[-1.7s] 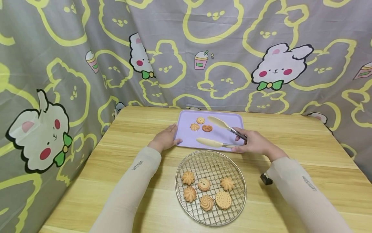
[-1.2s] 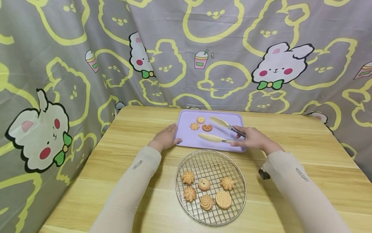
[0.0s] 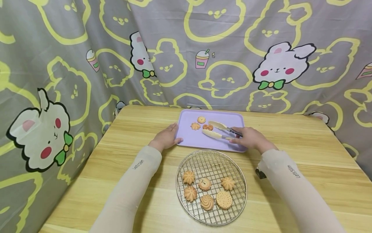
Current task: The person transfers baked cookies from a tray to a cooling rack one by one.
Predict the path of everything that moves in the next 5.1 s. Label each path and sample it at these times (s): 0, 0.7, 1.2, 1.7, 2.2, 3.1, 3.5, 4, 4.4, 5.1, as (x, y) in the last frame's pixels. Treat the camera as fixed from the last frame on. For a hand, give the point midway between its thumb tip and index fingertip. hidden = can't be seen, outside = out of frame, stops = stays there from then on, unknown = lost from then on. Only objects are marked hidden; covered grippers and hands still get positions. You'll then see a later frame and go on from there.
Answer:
metal tongs with cream tips: (227, 133) (226, 135) (229, 135) (235, 136) (239, 145) (244, 160) (246, 164) (246, 166) (247, 166) (244, 157)
brown pretzel-shaped cookie: (208, 127) (208, 128) (208, 129) (211, 128) (212, 138) (217, 158) (219, 164) (219, 167) stops
right hand: (232, 134) (232, 135) (235, 137) (242, 138) (246, 147) (253, 163) (256, 167) (256, 169) (256, 169) (251, 158)

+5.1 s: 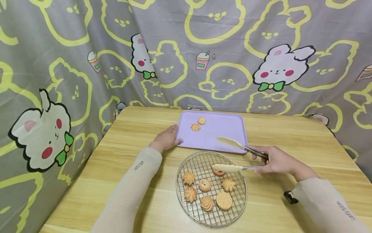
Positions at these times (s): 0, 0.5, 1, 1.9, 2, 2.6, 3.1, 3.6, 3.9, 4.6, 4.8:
metal tongs with cream tips: (244, 158) (238, 150) (233, 143) (217, 137) (217, 137) (214, 136) (212, 134) stops
right hand: (251, 159) (246, 151) (239, 144) (224, 138) (224, 138) (220, 137) (218, 134) stops

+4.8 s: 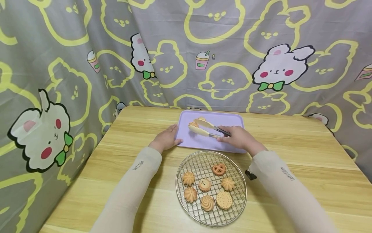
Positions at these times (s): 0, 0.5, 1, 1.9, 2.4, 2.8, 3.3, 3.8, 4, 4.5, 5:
metal tongs with cream tips: (212, 131) (218, 136) (225, 145) (226, 159) (222, 162) (222, 163) (223, 161) (219, 154) (218, 151) (216, 141) (216, 131)
flower-shaped cookie: (194, 124) (196, 130) (200, 141) (200, 161) (198, 165) (197, 166) stops
right hand: (218, 133) (225, 138) (232, 147) (234, 161) (230, 164) (229, 165) (230, 161) (226, 155) (224, 152) (221, 140) (221, 132)

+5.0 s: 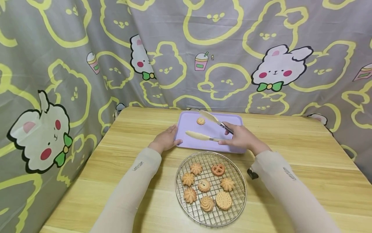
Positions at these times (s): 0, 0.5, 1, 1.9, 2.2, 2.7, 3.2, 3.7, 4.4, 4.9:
metal tongs with cream tips: (215, 131) (215, 128) (213, 127) (213, 127) (213, 127) (217, 126) (221, 127) (225, 136) (229, 153) (230, 158)
small round cookie: (201, 121) (201, 121) (201, 121) (201, 121) (201, 120) (202, 118) (204, 119) (204, 127) (204, 148) (205, 156)
right hand: (220, 132) (221, 129) (219, 128) (219, 128) (219, 128) (221, 127) (226, 130) (231, 139) (237, 155) (239, 160)

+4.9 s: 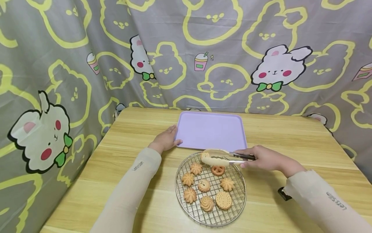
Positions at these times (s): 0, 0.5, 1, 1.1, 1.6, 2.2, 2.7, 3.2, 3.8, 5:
metal tongs with cream tips: (230, 158) (229, 158) (230, 158) (230, 157) (229, 155) (221, 147) (222, 138) (234, 129) (253, 123) (268, 130)
right hand: (239, 160) (238, 160) (238, 160) (238, 159) (235, 155) (227, 148) (228, 140) (239, 132) (256, 129) (272, 135)

